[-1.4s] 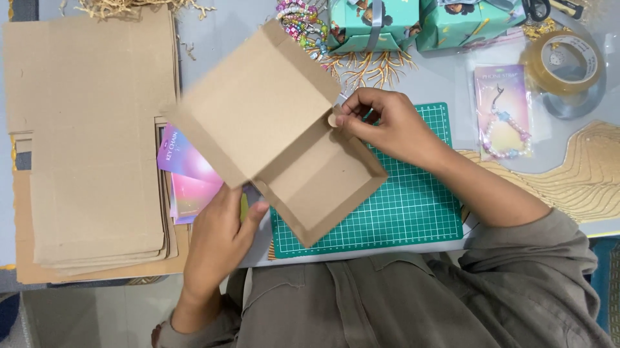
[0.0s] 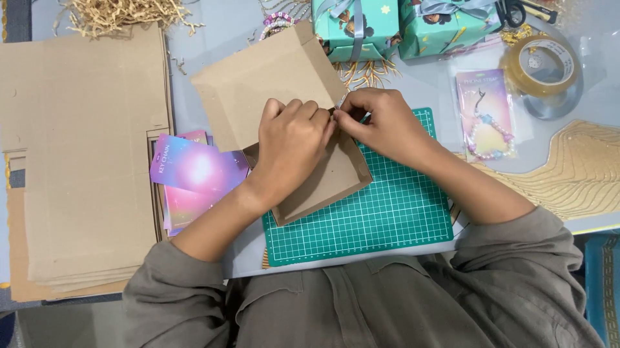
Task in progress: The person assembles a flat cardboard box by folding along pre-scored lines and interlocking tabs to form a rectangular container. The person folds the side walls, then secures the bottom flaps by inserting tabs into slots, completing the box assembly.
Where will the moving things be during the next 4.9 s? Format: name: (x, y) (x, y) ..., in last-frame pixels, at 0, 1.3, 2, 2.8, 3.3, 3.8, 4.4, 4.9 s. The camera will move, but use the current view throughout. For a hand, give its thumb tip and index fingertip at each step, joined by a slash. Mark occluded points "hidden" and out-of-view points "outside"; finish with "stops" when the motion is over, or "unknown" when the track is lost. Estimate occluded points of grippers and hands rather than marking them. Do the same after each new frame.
brown cardboard box with hinged lid: (286, 130) (284, 131) (289, 125) (297, 119) (294, 105) (299, 114) (298, 123) (301, 101)
left hand: (330, 119)/(324, 119) (210, 129)/(221, 130) (227, 105)/(234, 128) (226, 74)/(235, 69) (254, 101)/(251, 77) (264, 105)/(259, 80) (245, 99)/(241, 115) (250, 95)/(243, 113)
right hand: (338, 114)/(343, 120) (335, 68)/(317, 69) (328, 71)/(333, 69) (336, 76)/(342, 70) (330, 82)/(348, 82) (237, 64)/(231, 60) (237, 75)/(238, 83) outside

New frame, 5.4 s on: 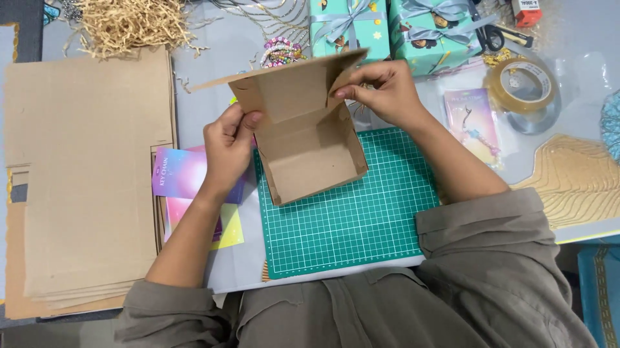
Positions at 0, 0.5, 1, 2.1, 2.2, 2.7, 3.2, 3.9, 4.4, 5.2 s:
brown cardboard box with hinged lid: (302, 124) (294, 107) (300, 106) (293, 108) (295, 106) (292, 102) (283, 123) (291, 124) (299, 123) (302, 113)
left hand: (256, 112)/(249, 129) (253, 109)/(239, 132) (254, 99)/(182, 63) (216, 73)/(213, 66) (221, 72)/(222, 59) (220, 79)/(208, 57) (219, 86)/(218, 62) (234, 74)/(239, 68) (234, 78)/(238, 83) (243, 83)/(248, 77)
right hand: (334, 92)/(335, 87) (336, 80)/(359, 19) (355, 20)/(337, 16) (353, 22)/(339, 19) (354, 22)/(340, 19) (315, 52)/outside (244, 53)/(248, 50) (259, 66)/(265, 65) (262, 77)/(262, 62) (272, 76)/(274, 69)

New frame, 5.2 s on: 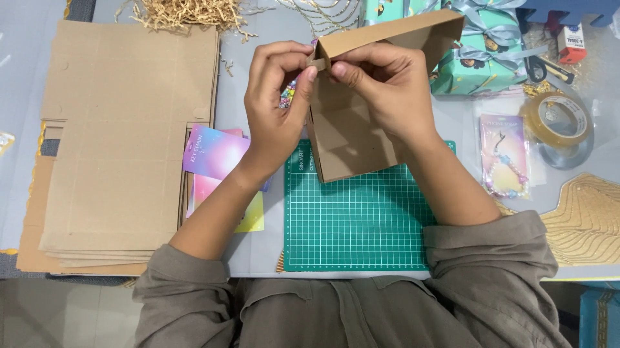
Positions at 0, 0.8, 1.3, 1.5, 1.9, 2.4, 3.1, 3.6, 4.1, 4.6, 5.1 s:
brown cardboard box with hinged lid: (356, 108) (360, 121) (378, 112) (381, 107) (370, 97) (352, 106) (353, 122) (355, 124) (358, 128) stops
left hand: (310, 70)/(313, 65) (321, 78)/(325, 61) (317, 73)/(318, 64) (316, 78)/(338, 78) (295, 76)/(307, 82) (321, 86)/(331, 75) (394, 73)/(387, 82) (391, 75)/(388, 79) (393, 78)/(386, 86) (391, 78)/(380, 83) (398, 80)/(392, 85)
right hand: (332, 69)/(334, 62) (323, 78)/(320, 76) (310, 90)/(315, 80) (328, 81)/(332, 93) (340, 82)/(340, 77) (406, 59)/(408, 25) (405, 77)/(414, 41) (407, 69)/(406, 69) (401, 73)/(407, 78) stops

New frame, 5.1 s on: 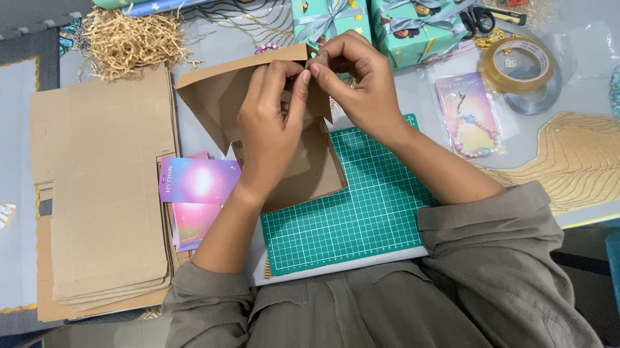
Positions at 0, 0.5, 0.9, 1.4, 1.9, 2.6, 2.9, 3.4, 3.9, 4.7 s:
brown cardboard box with hinged lid: (289, 128) (288, 128) (290, 129) (291, 127) (286, 132) (309, 160) (309, 150) (311, 174) (307, 170) (298, 170)
left hand: (304, 76)/(303, 82) (294, 70)/(298, 70) (302, 72)/(300, 71) (305, 73)/(297, 67) (314, 89)/(319, 67) (273, 186)/(249, 139) (249, 152)/(254, 124) (250, 179)/(265, 166) (281, 211)/(278, 161) (264, 180)/(236, 152)
right hand: (314, 64)/(317, 69) (311, 66)/(310, 64) (315, 71)/(317, 68) (312, 74)/(324, 64) (328, 65)/(314, 54) (355, 143)/(337, 102) (365, 115)/(340, 91) (352, 145)/(333, 141) (362, 155)/(331, 135) (341, 147)/(338, 114)

